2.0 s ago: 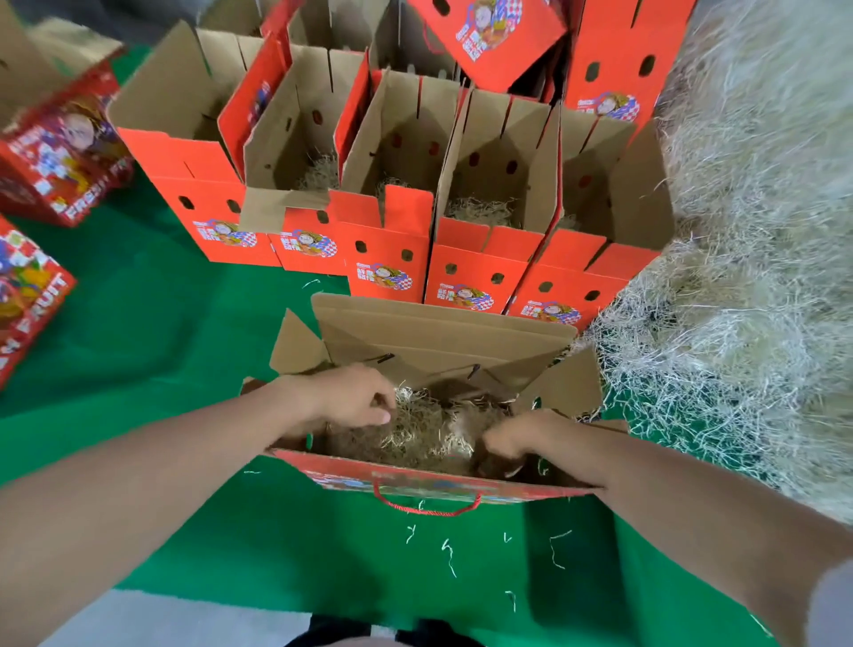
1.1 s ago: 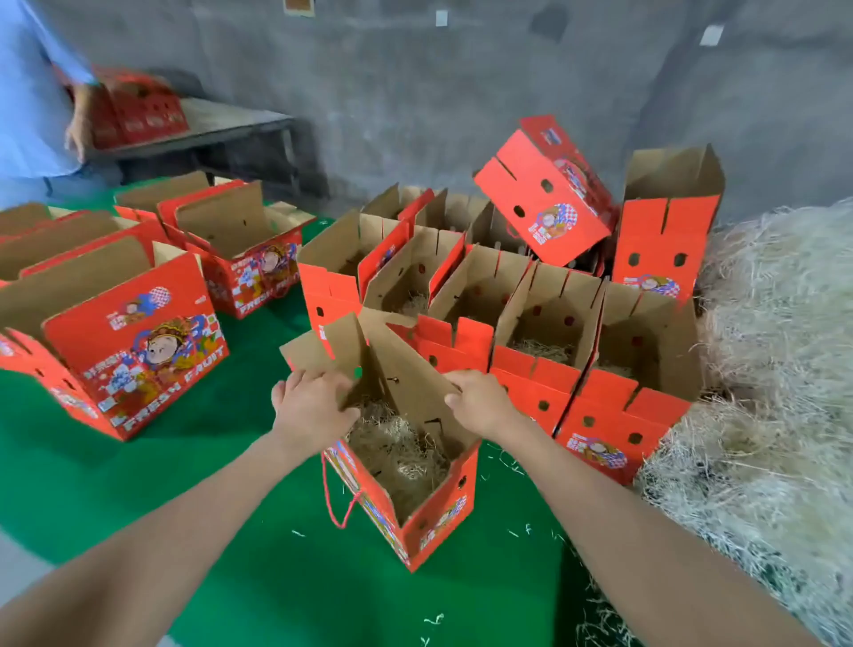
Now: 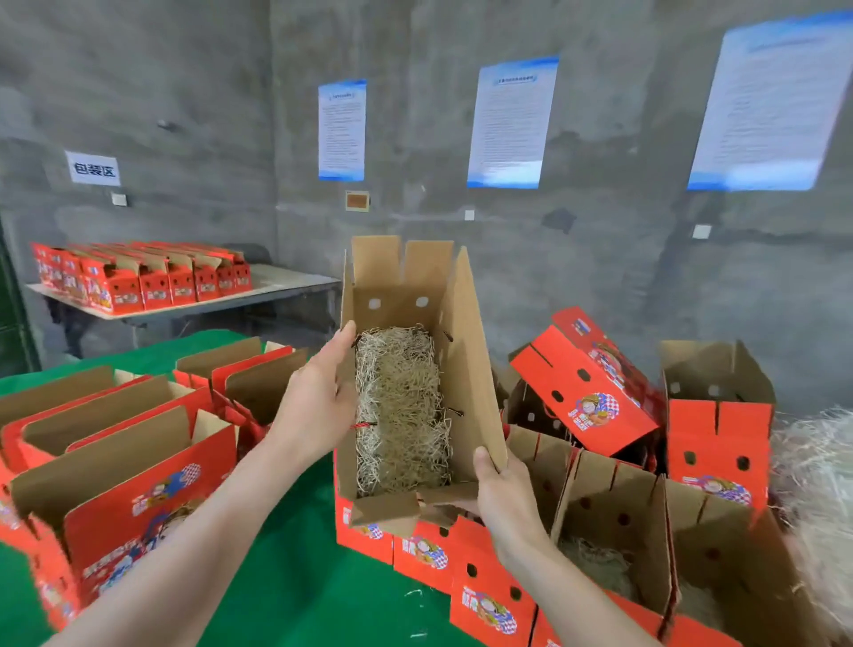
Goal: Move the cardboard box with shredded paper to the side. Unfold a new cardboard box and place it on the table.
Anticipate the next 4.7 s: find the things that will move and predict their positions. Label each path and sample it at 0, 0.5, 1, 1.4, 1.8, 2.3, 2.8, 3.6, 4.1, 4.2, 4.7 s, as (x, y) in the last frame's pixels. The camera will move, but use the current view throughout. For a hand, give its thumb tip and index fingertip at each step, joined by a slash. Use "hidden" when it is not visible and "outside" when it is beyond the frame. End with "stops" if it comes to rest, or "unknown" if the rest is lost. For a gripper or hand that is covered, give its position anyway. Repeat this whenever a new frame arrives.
red cardboard fruit box: (411, 394) (434, 332) (472, 348) (487, 345) (554, 368) (541, 375) (533, 369) (512, 375) stops
red cardboard fruit box: (586, 383) (586, 383) (586, 383) (609, 366) (638, 376) (598, 376) stops
red cardboard fruit box: (123, 520) (123, 520) (123, 520) (123, 520) (123, 520) (123, 520) (123, 520) (138, 493) (262, 516) (262, 519) (300, 548)
left hand: (344, 381)/(351, 310) (380, 328)/(384, 322) (421, 304)/(423, 306) (445, 297)/(443, 300) (517, 301)/(514, 314) (503, 318)/(497, 320) (468, 338)/(468, 328) (176, 475)/(176, 479) (216, 471)/(213, 429) (226, 467)/(227, 429) (306, 455)/(289, 453)
right hand: (476, 445)/(470, 428) (450, 332)/(458, 322) (506, 370)/(514, 343) (580, 327)/(582, 326) (605, 316)/(620, 321) (545, 344)/(544, 330) (492, 335)/(494, 315) (248, 428)/(247, 422) (315, 483)/(322, 475) (297, 490)/(303, 504) (398, 530)/(399, 526)

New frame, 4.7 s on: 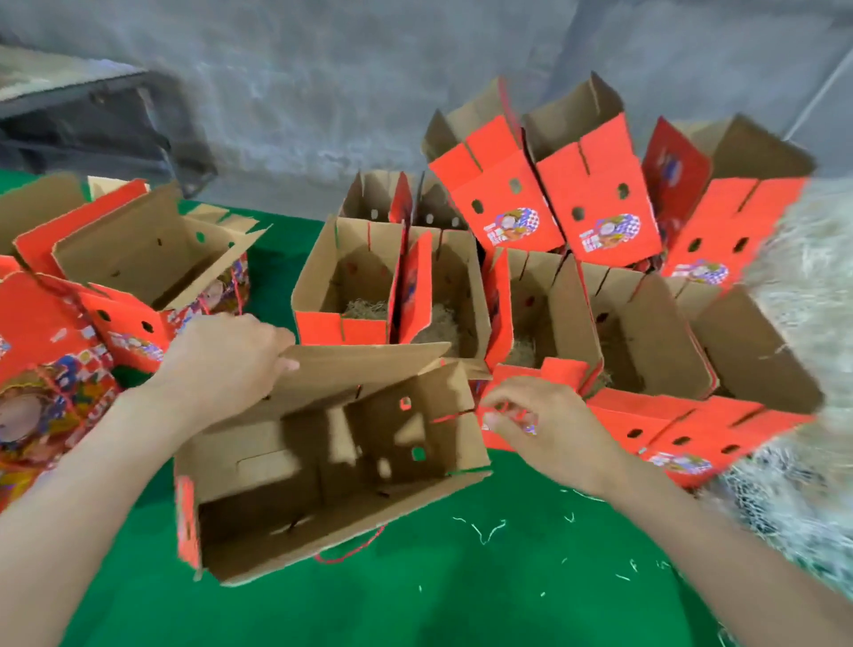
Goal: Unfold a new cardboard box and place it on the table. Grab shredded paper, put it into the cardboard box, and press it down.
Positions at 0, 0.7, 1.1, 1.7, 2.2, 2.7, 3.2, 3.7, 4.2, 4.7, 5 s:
red cardboard fruit box: (331, 460) outside outside outside stops
bunch of pale shredded paper: hidden hidden hidden hidden (817, 472) outside (851, 468) outside outside outside outside
left hand: (299, 352)/(270, 356) (596, 405)/(557, 407) (654, 473)/(627, 424) (852, 495)/(845, 440) outside outside outside/(817, 429) outside outside outside outside
right hand: (483, 417)/(479, 411) (712, 413)/(731, 423) (756, 496)/(738, 445) outside outside outside outside outside outside outside outside

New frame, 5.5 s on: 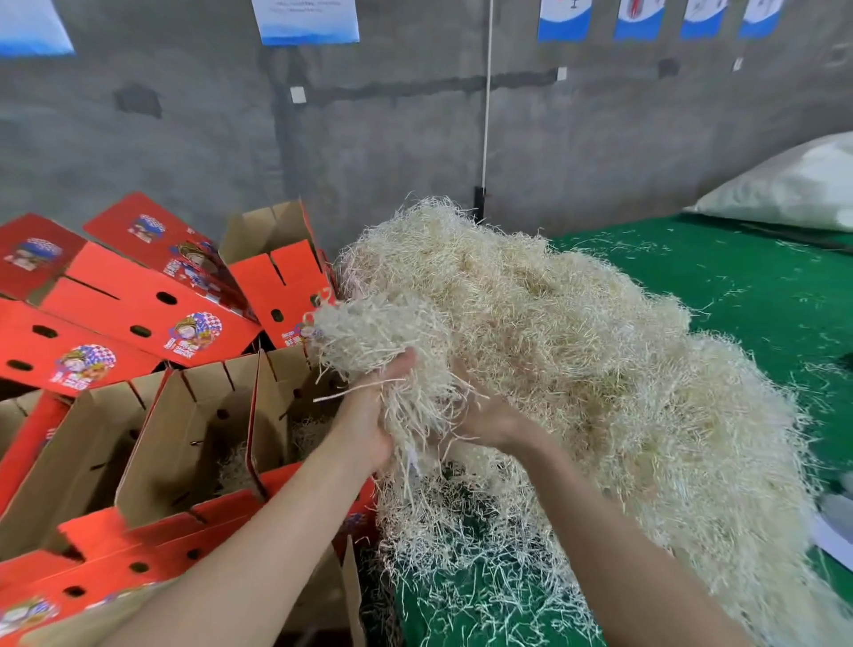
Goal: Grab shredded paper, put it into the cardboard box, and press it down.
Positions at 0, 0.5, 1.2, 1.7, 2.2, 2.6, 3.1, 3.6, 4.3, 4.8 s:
bunch of pale shredded paper: (397, 367) (401, 375) (405, 385) (405, 330) (434, 420) (430, 356) (378, 295) (382, 387) (164, 526) (151, 607)

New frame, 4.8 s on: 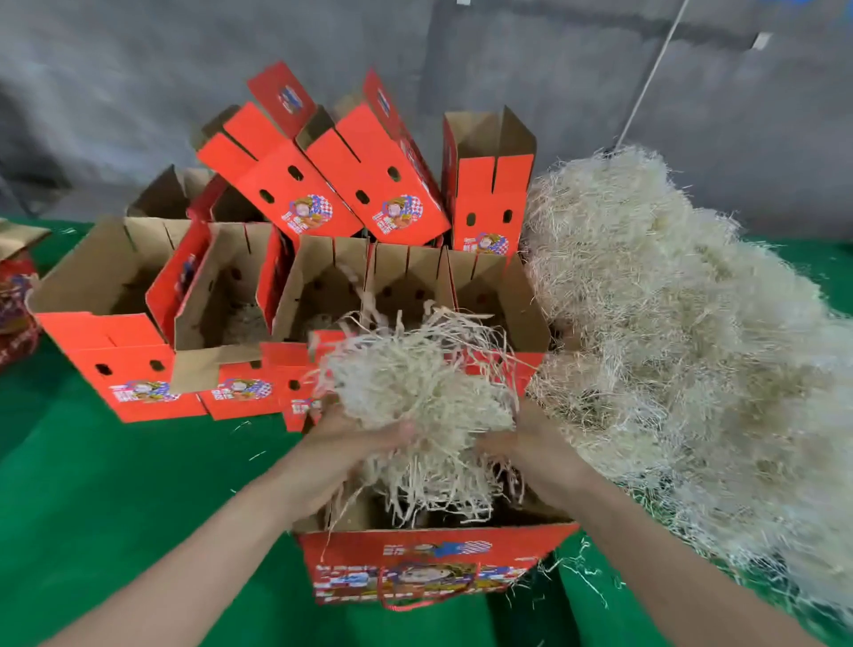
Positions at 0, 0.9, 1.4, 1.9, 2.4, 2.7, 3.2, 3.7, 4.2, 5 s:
bunch of pale shredded paper: (420, 407) (414, 429) (400, 427) (440, 439) (439, 454) (441, 447) (444, 453) (439, 446) (435, 454) (446, 457)
left hand: (429, 431)/(395, 416) (395, 441)/(362, 412) (384, 429)/(362, 419) (405, 426)/(384, 384) (430, 455)/(421, 397) (387, 400)/(384, 395) (410, 454)/(420, 418) (376, 437)/(392, 409) (403, 437)/(412, 439) (432, 475)/(421, 431)
right hand: (466, 448)/(465, 404) (494, 433)/(495, 426) (508, 443)/(498, 425) (487, 433)/(485, 396) (461, 453)/(446, 422) (516, 415)/(522, 408) (482, 469)/(489, 416) (501, 435)/(517, 406) (446, 461)/(445, 441) (459, 446)/(460, 424)

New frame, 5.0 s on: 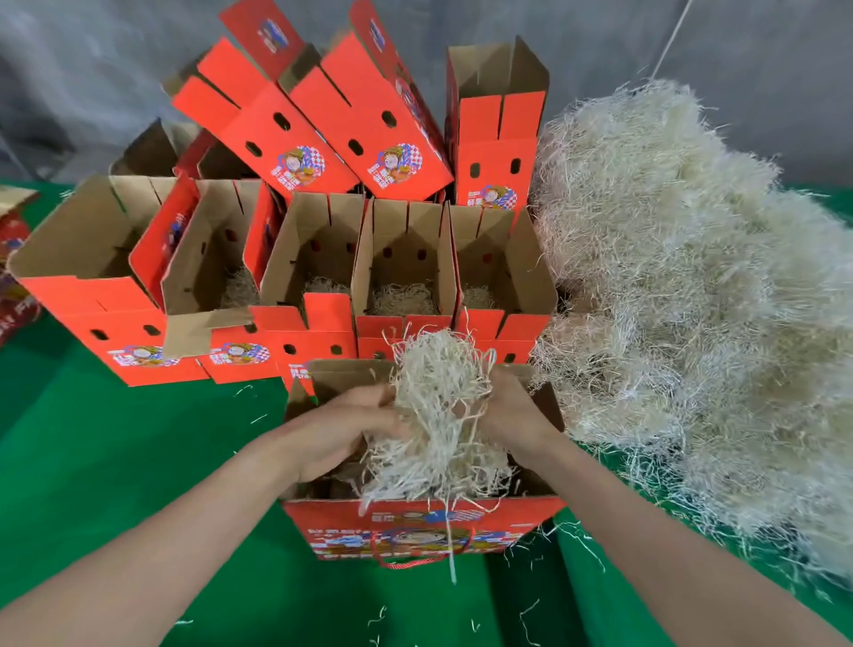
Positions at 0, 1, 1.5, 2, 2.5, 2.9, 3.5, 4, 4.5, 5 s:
bunch of pale shredded paper: (437, 424) (418, 432) (426, 463) (419, 483) (414, 471) (401, 487) (405, 478) (409, 490) (412, 489) (419, 498)
left hand: (419, 444)/(414, 398) (368, 436)/(374, 404) (371, 455)/(377, 454) (364, 459)/(358, 461) (359, 457)/(376, 457) (338, 513)/(338, 493) (357, 445)/(352, 458) (361, 502)/(364, 508) (388, 482)/(387, 478) (353, 524)/(368, 510)
right hand: (453, 414)/(453, 390) (465, 444)/(464, 430) (463, 460)/(472, 452) (458, 451)/(460, 448) (476, 462)/(475, 467) (459, 513)/(431, 500) (385, 492)/(381, 502) (443, 484)/(434, 484) (451, 468)/(444, 472) (497, 524)/(483, 510)

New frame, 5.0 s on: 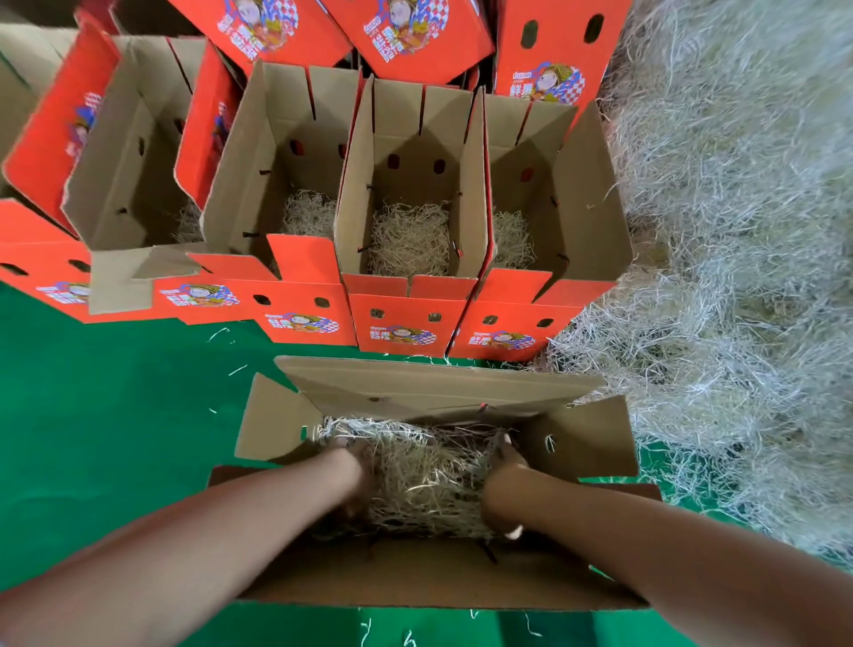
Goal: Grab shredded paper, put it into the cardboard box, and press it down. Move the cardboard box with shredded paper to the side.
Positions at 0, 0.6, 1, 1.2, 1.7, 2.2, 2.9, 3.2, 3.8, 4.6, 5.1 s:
red cardboard fruit box: (437, 483) (437, 483) (437, 483) (437, 483) (437, 483) (347, 519) (184, 491) outside hidden outside outside
bunch of pale shredded paper: (420, 480) (419, 485) (421, 485) (424, 487) (423, 498) (423, 498) (228, 459) (64, 451) hidden hidden hidden
left hand: (344, 507)/(363, 483) (316, 512)/(318, 500) (336, 521)/(352, 506) (363, 462)/(378, 473) (373, 443)/(374, 407) (186, 521)/(200, 520) (213, 542)/(189, 512) (3, 560)/outside unknown
right hand: (508, 518)/(492, 492) (498, 477)/(487, 471) (519, 533)/(504, 522) (496, 502)/(476, 495) (505, 414)/(493, 407) (457, 379)/(478, 392) (284, 379)/(305, 381) (206, 360)/(170, 349) outside outside outside

